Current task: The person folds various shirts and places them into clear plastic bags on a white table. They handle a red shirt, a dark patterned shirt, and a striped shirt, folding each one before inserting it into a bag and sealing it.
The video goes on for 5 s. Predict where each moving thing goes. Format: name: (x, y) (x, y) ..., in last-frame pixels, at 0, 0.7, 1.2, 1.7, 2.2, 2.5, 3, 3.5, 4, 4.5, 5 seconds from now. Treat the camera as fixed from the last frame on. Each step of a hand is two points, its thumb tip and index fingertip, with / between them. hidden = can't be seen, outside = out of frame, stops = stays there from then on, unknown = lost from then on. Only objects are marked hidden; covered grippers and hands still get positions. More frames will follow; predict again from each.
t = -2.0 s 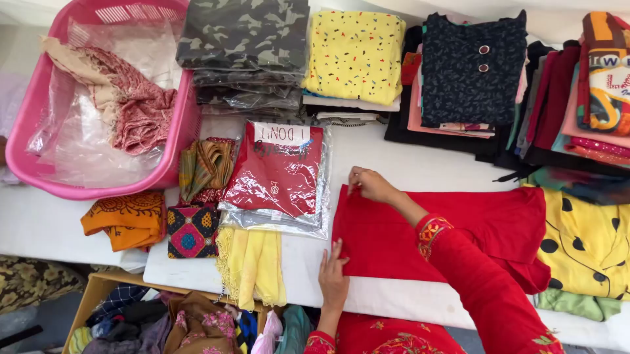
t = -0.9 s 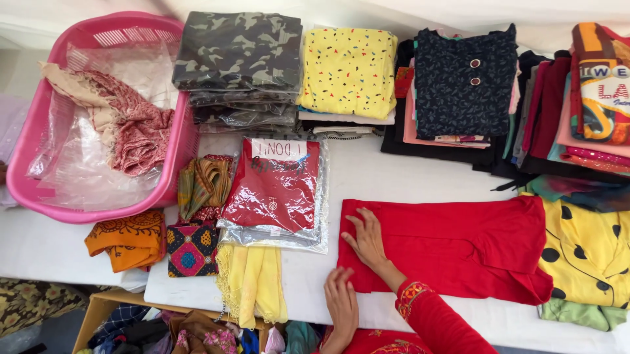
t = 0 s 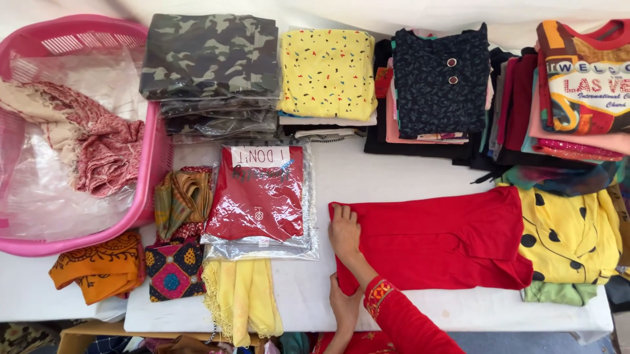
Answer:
red printed T-shirt: (429, 242) (416, 241) (438, 237) (443, 232) (452, 233) (452, 239) (443, 233) (440, 233) (441, 234) (444, 240) (514, 254)
left hand: (364, 283)/(344, 272) (352, 281)/(341, 272) (430, 277)/(438, 262) (471, 280)/(492, 262) (436, 254)/(421, 232) (427, 252)/(416, 234) (397, 194)/(389, 186) (486, 297)/(486, 262) (472, 273)/(485, 257) (475, 276)/(486, 260) (519, 283)/(513, 281)
right hand: (331, 225)/(336, 206) (325, 209)/(331, 194) (427, 206)/(432, 191) (476, 204)/(484, 191) (454, 226)/(469, 203) (451, 227)/(470, 202) (479, 240)/(509, 231) (485, 217)/(507, 205) (471, 197)/(471, 189) (473, 197)/(480, 188) (545, 205)/(537, 179)

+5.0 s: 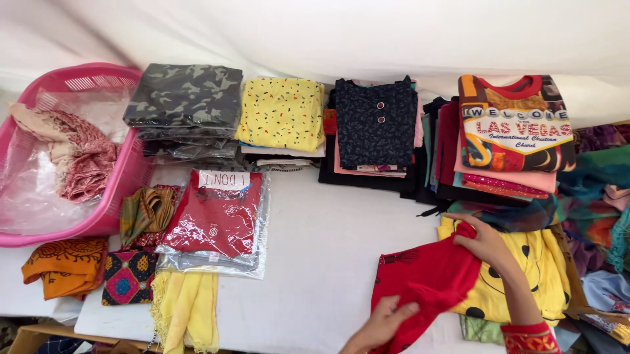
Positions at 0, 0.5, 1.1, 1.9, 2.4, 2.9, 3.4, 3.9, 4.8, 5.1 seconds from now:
red printed T-shirt: (423, 283) (303, 251) (305, 252) (325, 258) (324, 259) (319, 255) (322, 265) (350, 257) (544, 132) (526, 134)
left hand: (419, 309)/(421, 310) (255, 242)/(264, 239) (298, 300)/(278, 295) (272, 236)/(272, 235) (281, 240)/(279, 234) (297, 255)/(289, 235) (286, 271)/(271, 274) (317, 265)/(306, 260) (509, 98)/(480, 79) (451, 154)/(439, 137)
right hand: (454, 239)/(450, 214) (312, 188)/(314, 192) (349, 254)/(357, 242) (320, 261)/(332, 226) (322, 258)/(334, 225) (326, 247)/(335, 222) (330, 218)/(342, 213) (376, 228)/(387, 226) (612, 100)/outside (538, 133)/(563, 115)

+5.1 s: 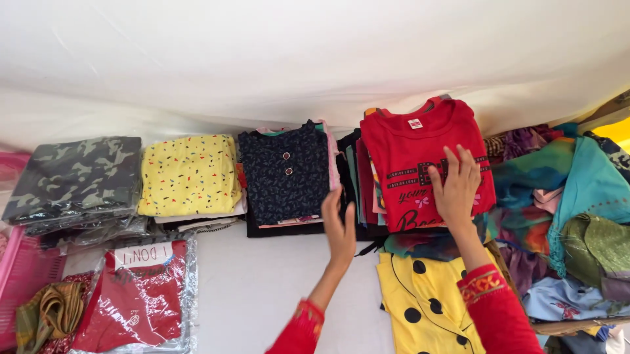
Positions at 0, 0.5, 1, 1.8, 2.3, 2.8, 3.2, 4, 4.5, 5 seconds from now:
left hand: (351, 206)/(339, 188) (318, 334)/(317, 321) outside/(284, 339) outside/(264, 347) outside outside outside/(16, 351) outside outside outside
right hand: (432, 168)/(450, 148) (302, 340)/(282, 332) (272, 317)/(272, 295) (285, 314)/(294, 293) (280, 317)/(289, 293) stops

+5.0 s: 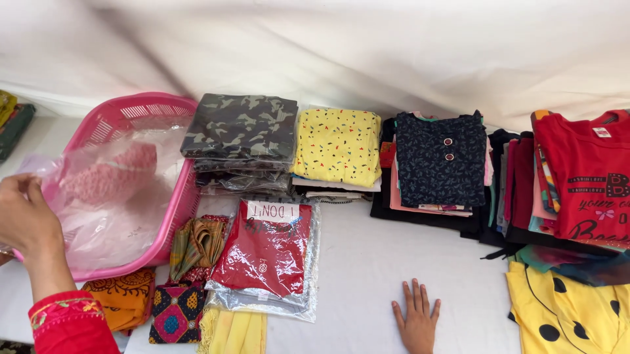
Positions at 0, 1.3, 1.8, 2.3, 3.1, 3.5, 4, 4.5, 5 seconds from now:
clear plastic bag: (106, 182) (142, 152) (151, 215) (277, 212) (370, 246) (387, 289) (391, 301) (385, 299) (385, 294)
left hand: (38, 193)/(38, 189) (175, 178)/(169, 167) (255, 212)/(254, 197) (362, 280)/(364, 270) (405, 321)/(405, 302) (399, 322)/(398, 292) (378, 323)/(369, 293) (391, 319)/(374, 288) (392, 316)/(374, 286)
right hand: (393, 302)/(407, 282) (397, 300)/(409, 280) (397, 299)/(409, 280) (408, 281)/(398, 271) (453, 301)/(449, 283) (476, 320)/(472, 307) (467, 293)/(463, 279) (496, 266)/(468, 262) (480, 282)/(453, 278)

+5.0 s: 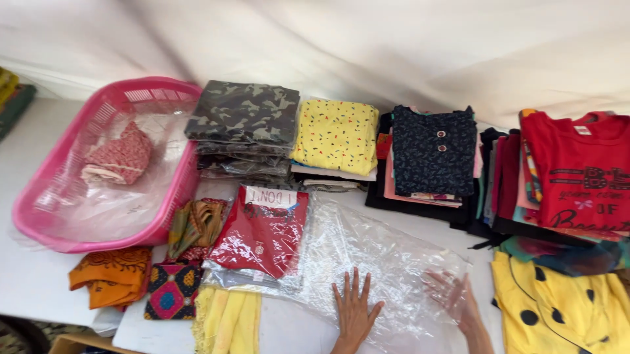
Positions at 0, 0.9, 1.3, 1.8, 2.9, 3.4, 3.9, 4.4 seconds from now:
clear plastic bag: (379, 275) (384, 268) (393, 264) (397, 273) (400, 279) (376, 274) (375, 266) (377, 275)
left hand: (384, 301)/(368, 272) (400, 303)/(412, 281) (417, 309)/(423, 284) (419, 324)/(400, 284) (292, 288)/(297, 263) (286, 275)/(287, 255) (294, 297)/(302, 273) (311, 309)/(304, 275)
right hand: (469, 272)/(444, 269) (456, 277)/(449, 271) (577, 234)/(580, 228) (418, 283)/(428, 260) (382, 303)/(388, 273) (367, 301)/(373, 272) (355, 292)/(363, 263) (468, 283)/(448, 271)

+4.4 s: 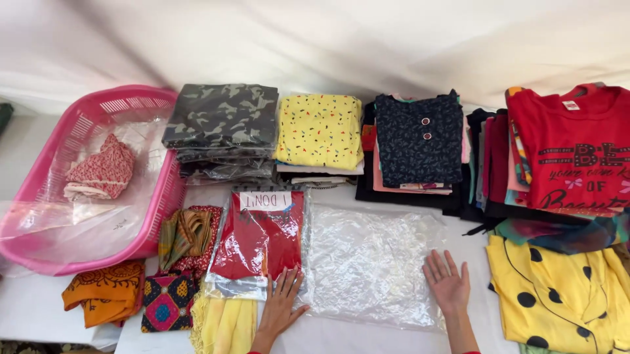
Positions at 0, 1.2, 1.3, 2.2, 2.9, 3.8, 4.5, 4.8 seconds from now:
red printed T-shirt: (579, 151) (579, 151) (579, 151) (579, 151) (595, 142) (580, 145) stops
clear plastic bag: (372, 265) (380, 266) (378, 266) (407, 248) (315, 231) stops
left hand: (311, 304)/(300, 271) (392, 295)/(382, 267) (390, 296)/(381, 269) (443, 269)/(431, 250) (535, 196)/(522, 185) (561, 151)/(528, 142) (567, 136)/(533, 122) (572, 130)/(542, 120)
right hand: (465, 262)/(445, 251) (406, 272)/(427, 247) (405, 272)/(425, 248) (572, 206)/(579, 201) (572, 188)/(581, 180) outside outside outside

